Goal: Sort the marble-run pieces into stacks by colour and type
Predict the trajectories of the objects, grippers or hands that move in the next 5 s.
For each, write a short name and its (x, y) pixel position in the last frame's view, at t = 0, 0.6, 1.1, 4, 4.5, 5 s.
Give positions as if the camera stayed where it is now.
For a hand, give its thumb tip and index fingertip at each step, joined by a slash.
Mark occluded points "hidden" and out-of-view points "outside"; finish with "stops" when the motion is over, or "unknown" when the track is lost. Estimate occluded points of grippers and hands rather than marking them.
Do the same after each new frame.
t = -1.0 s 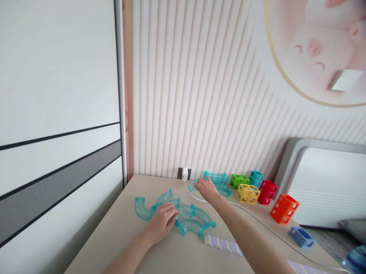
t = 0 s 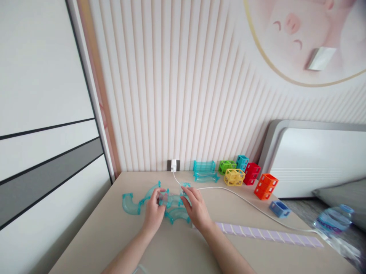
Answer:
round teal plastic piece: (186, 189) (178, 192) (176, 193) (242, 191) stops
left hand: (166, 194)/(165, 193) (173, 195)/(172, 197) (173, 195)/(174, 202) (173, 200)/(178, 208) (174, 201)/(178, 209) (176, 203)/(179, 210)
right hand: (183, 197)/(180, 188) (180, 201)/(177, 189) (181, 202)/(176, 191) (239, 188)/(238, 183) unknown

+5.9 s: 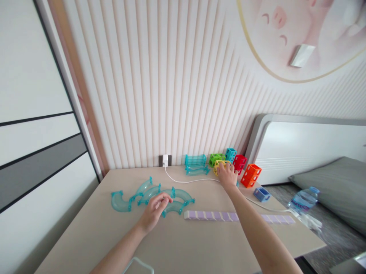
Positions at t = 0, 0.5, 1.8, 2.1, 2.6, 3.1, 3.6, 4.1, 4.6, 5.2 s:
curved teal track piece: (166, 193) (166, 193) (166, 193) (166, 193) (166, 193) (166, 193) (166, 193) (166, 193) (161, 193) (159, 187)
curved teal track piece: (174, 207) (174, 207) (174, 207) (174, 207) (174, 207) (174, 207) (174, 207) (174, 207) (174, 207) (155, 215)
left hand: (169, 197)/(171, 204) (166, 196)/(171, 204) (162, 202)/(167, 197) (160, 205)/(163, 199) (157, 201)/(161, 197) (153, 207)/(161, 201) (152, 204)/(159, 201) (149, 202)/(160, 196) (146, 199)/(157, 190) (146, 194)/(153, 190)
right hand: (219, 167)/(220, 166) (219, 167)/(220, 165) (168, 202)/(161, 191) (165, 207)/(158, 196) (165, 212)/(156, 204) (164, 206)/(154, 201) (163, 209)/(153, 204) (165, 212)/(154, 208) (163, 210)/(152, 206) (159, 221)/(148, 217)

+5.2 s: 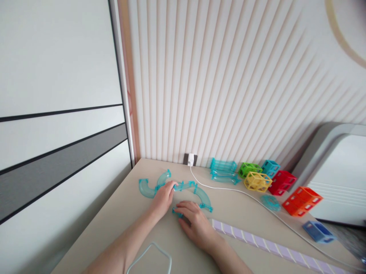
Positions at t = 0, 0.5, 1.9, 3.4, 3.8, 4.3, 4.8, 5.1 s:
curved teal track piece: (184, 186) (189, 196) (188, 189) (191, 198) (187, 196) (190, 192) (187, 188) (186, 185)
curved teal track piece: (204, 198) (204, 198) (195, 202) (193, 203) (188, 200) (191, 196) (187, 192) (186, 189)
curved teal track piece: (179, 213) (175, 223) (194, 219) stops
left hand: (172, 189)/(178, 187) (181, 194)/(185, 195) (176, 190)/(179, 192) (180, 199)/(190, 190) (179, 194)/(185, 186) (184, 196)/(186, 181) (184, 192)/(179, 180) (180, 189)/(174, 178)
right hand: (183, 220)/(173, 213) (178, 232)/(169, 218) (207, 196)/(197, 190) (185, 206)/(188, 189) (190, 202)/(185, 187) (193, 198)/(190, 183) (191, 200)/(191, 184) (193, 197)/(196, 185)

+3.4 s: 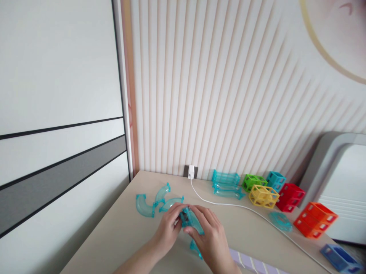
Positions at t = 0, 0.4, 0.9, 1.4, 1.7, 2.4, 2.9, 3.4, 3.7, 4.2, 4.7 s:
curved teal track piece: (192, 218) (187, 216) (190, 210) (186, 206) (186, 202) (184, 202) (189, 201) (202, 204) (223, 206) (232, 212) (232, 213)
curved teal track piece: (194, 222) (189, 219) (191, 214) (188, 210) (186, 206) (185, 205) (190, 204) (203, 207) (223, 210) (233, 216) (233, 216)
left hand: (180, 218)/(190, 208) (179, 212)/(185, 202) (184, 215)/(186, 197) (183, 211)/(179, 196) (179, 207)/(174, 193) (180, 205)/(172, 196) (182, 206)/(176, 195) (195, 213)/(190, 203) (216, 216)/(209, 208) (225, 221)/(220, 212) (224, 220)/(219, 211)
right hand: (185, 227)/(188, 206) (190, 223)/(185, 204) (194, 217)/(190, 200) (192, 220)/(192, 200) (194, 216)/(197, 201) (192, 216)/(197, 203) (198, 211)/(203, 198) (213, 214)/(215, 195) (234, 218)/(234, 200) (243, 223)/(242, 205) (243, 223)/(240, 206)

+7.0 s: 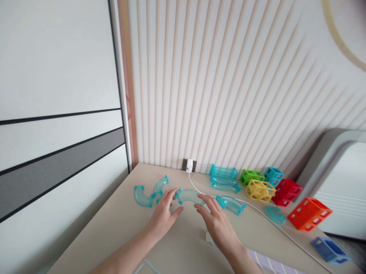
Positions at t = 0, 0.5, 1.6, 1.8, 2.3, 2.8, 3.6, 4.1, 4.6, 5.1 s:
curved teal track piece: (189, 196) (189, 195) (234, 198) (234, 198) (234, 200) (233, 200) (232, 199) stops
left hand: (179, 204)/(178, 189) (178, 202)/(178, 192) (225, 202)/(222, 190) (224, 203)/(222, 191) (223, 205)/(221, 191) (221, 208)/(219, 191) (220, 207)/(218, 190) stops
right hand: (201, 211)/(193, 207) (200, 206)/(199, 196) (244, 208)/(242, 198) (244, 208)/(242, 197) (242, 208)/(244, 197) (242, 208)/(244, 197) (241, 211)/(243, 198) (240, 213)/(243, 199) (241, 210)/(243, 196) (240, 210)/(243, 196)

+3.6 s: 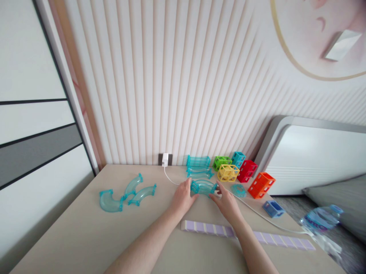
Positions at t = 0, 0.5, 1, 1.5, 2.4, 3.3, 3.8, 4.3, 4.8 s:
curved teal track piece: (143, 193) (143, 193) (143, 193) (143, 193) (143, 193) (150, 197) (158, 202) (160, 194) (161, 195)
curved teal track piece: (132, 186) (132, 186) (132, 186) (132, 186) (132, 186) (132, 186) (132, 186) (139, 185) (140, 187)
left hand: (194, 194)/(193, 179) (195, 194)/(192, 179) (195, 192)/(192, 177) (195, 192)/(192, 177) (167, 196)/(172, 189) (143, 204)/(149, 197) (148, 213)/(156, 198) (141, 203)/(150, 194) (133, 199)/(143, 196)
right hand: (212, 194)/(214, 181) (212, 195)/(214, 182) (212, 193)/(214, 180) (212, 192)/(214, 180) (204, 233)/(201, 218) (164, 206)/(159, 194) (167, 206)/(162, 199) (169, 199)/(166, 196) (171, 198)/(167, 194)

